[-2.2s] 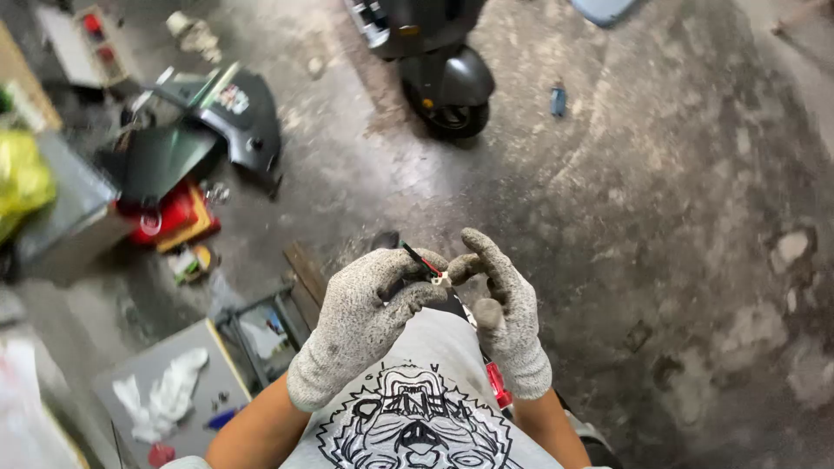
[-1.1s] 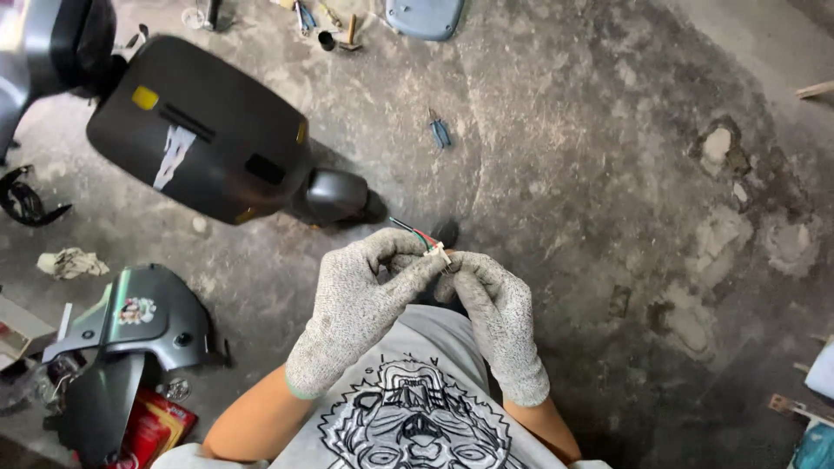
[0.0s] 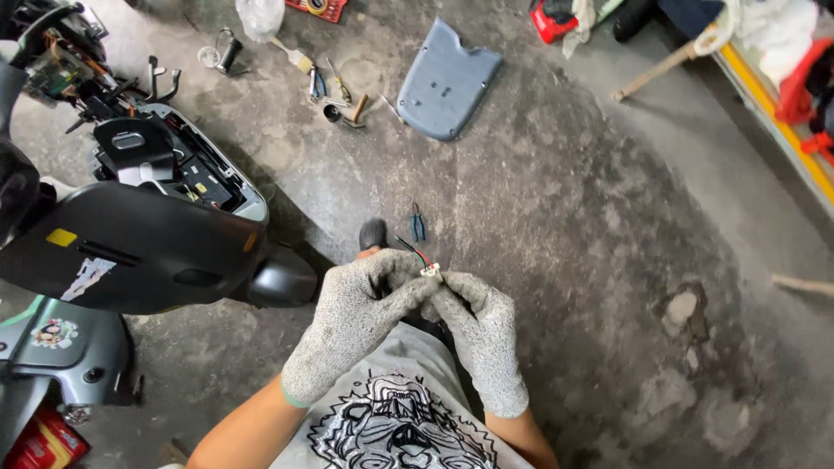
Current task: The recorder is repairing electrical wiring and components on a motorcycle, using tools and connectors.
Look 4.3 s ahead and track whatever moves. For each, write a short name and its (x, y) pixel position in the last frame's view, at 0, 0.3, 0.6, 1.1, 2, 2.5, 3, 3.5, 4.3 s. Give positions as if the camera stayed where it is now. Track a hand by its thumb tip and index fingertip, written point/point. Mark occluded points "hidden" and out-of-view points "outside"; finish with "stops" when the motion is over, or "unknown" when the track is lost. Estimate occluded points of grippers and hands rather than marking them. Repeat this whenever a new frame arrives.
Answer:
white plug with short red, green and black wires: (430, 270) (391, 287) (322, 264) (161, 210) outside outside hidden hidden outside
left hand: (427, 282)/(421, 273) (361, 324)/(353, 300) (292, 315)/(296, 263) (22, 222)/(7, 162) outside outside outside outside outside
right hand: (434, 291)/(428, 282) (406, 297)/(401, 287) (337, 293)/(337, 274) (168, 190)/(180, 198) outside outside outside outside outside

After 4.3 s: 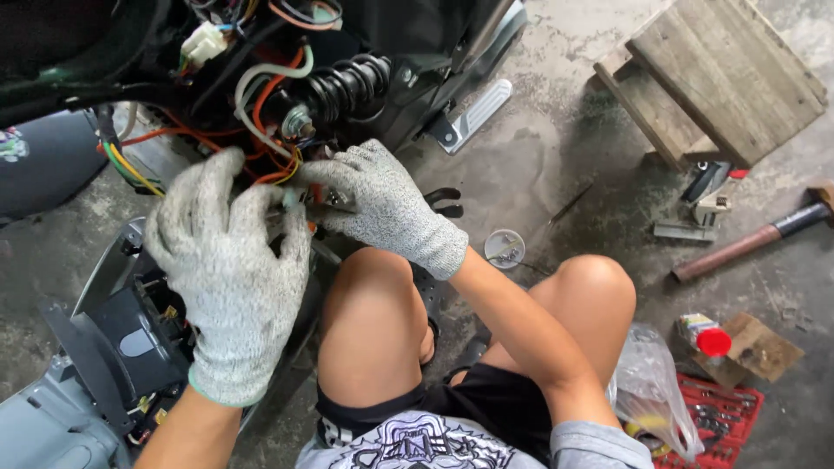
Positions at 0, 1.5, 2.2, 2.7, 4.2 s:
white plug with short red, green and black wires: (319, 194) hidden hidden hidden (358, 216)
white wiring harness socket connector: (292, 197) (267, 196) (276, 206) (287, 196) (306, 211)
left hand: (294, 212)/(271, 206) (304, 208)/(271, 202) (300, 217)/(281, 213) (280, 239)/(270, 221) (286, 240)/(280, 206)
right hand: (316, 216)/(301, 169) (297, 217)/(290, 164) (307, 238)/(295, 180) (313, 229)/(304, 189) (376, 230)/(330, 176)

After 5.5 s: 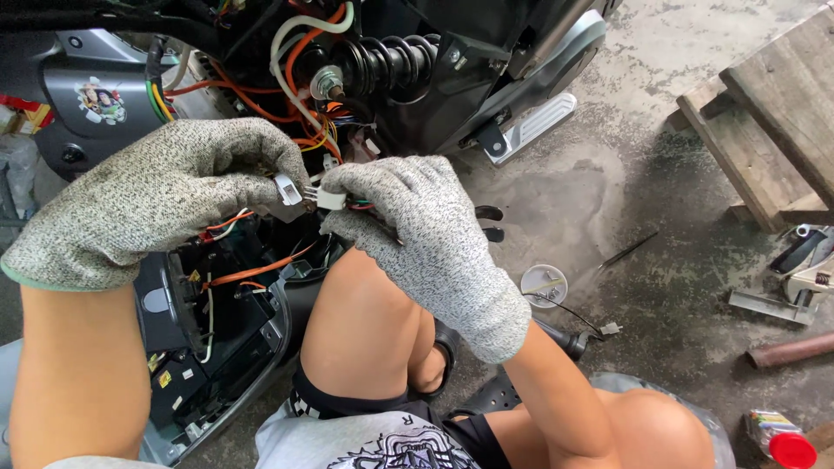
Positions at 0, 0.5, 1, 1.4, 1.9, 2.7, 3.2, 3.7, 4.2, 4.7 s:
white plug with short red, green and black wires: (332, 199) (360, 174) (371, 171) (365, 184) (339, 207) (322, 200) hidden hidden hidden hidden
left hand: (292, 191)/(297, 184) (284, 195)/(298, 188) (281, 206)/(294, 196) (289, 206)/(302, 196) (290, 205)/(306, 192) (294, 196)/(308, 185) stops
right hand: (335, 226)/(335, 178) (364, 198)/(358, 156) (381, 193)/(378, 150) (376, 208)/(372, 167) (351, 232)/(347, 192) (341, 224)/(324, 185) (357, 223)/(318, 184) stops

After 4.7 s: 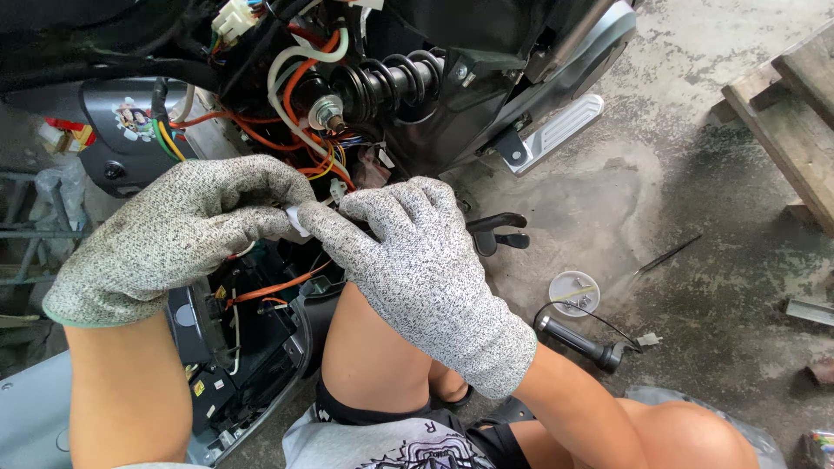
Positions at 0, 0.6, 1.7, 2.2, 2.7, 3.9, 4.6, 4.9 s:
white plug with short red, green and black wires: hidden (318, 230) (316, 227) (316, 226) (329, 228) (601, 255) (601, 253) (548, 284)
white wiring harness socket connector: (297, 220) (299, 222) (299, 218) (298, 219) (304, 218) (282, 198) (344, 206) (342, 235)
left hand: (288, 221)/(310, 206) (293, 227)/(310, 211) (297, 226)/(311, 211) (297, 225)/(311, 210) (296, 219)/(316, 208) (307, 206)/(319, 192) (345, 207)/(354, 191) (341, 235)/(353, 220)
right hand: (354, 248)/(304, 210) (360, 247)/(327, 208) (348, 251)/(322, 205) (330, 255)/(329, 209) (327, 259)/(339, 205) (602, 274)/(613, 254) (600, 250)/(592, 244) (540, 289)/(538, 276)

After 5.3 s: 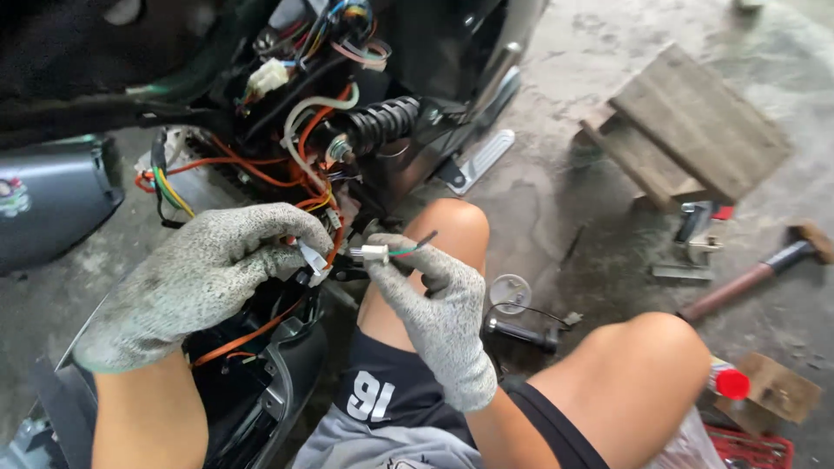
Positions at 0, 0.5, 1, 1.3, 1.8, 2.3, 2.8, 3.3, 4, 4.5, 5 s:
white plug with short red, green and black wires: (377, 253) (345, 247) (344, 249) (345, 247) (341, 245) (342, 240) stops
white wiring harness socket connector: (313, 258) (312, 237) (321, 244) (323, 241) (321, 241) (324, 236) (328, 235) (329, 236) (333, 232) (330, 231) (326, 236)
left hand: (306, 254)/(325, 247) (305, 238)/(314, 225) (316, 247)/(324, 232) (318, 245)/(328, 236) (316, 245)/(327, 226) (318, 239)/(325, 226) (319, 239)/(330, 224) (324, 243)/(333, 224) (323, 240)/(334, 220) stops
right hand: (377, 267)/(379, 240) (347, 265)/(350, 245) (348, 270)/(355, 245) (349, 270)/(359, 241) (346, 272)/(365, 249) (357, 268)/(371, 241) (359, 263)/(374, 240) (355, 264)/(369, 234) (360, 260)/(374, 238) (357, 260)/(369, 235) (356, 260)/(363, 237)

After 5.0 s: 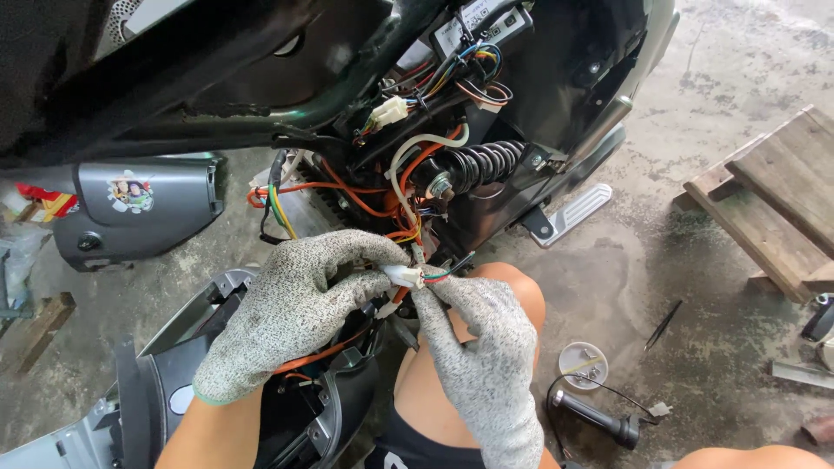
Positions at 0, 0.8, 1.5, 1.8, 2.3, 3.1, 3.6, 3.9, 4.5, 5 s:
white plug with short red, green and black wires: (414, 278) (401, 281) (415, 271) (415, 271) (411, 276) (432, 278) (416, 296) (411, 290) (409, 283) hidden
white wiring harness socket connector: (396, 274) (384, 278) (389, 277) (389, 277) (387, 281) stops
left hand: (389, 281)/(400, 257) (371, 285)/(382, 259) (381, 295)/(375, 258) (381, 294)/(376, 262) (382, 298)/(381, 259) (375, 295)/(370, 263) (385, 295)/(374, 258) stops
right hand: (420, 302)/(431, 279) (410, 295)/(403, 256) (422, 283)/(423, 251) (420, 283)/(421, 254) (414, 290)/(417, 255) (432, 293)/(436, 258) (415, 314)/(417, 277) (414, 308)/(416, 272) (414, 303)/(415, 262) (430, 306)/(412, 258)

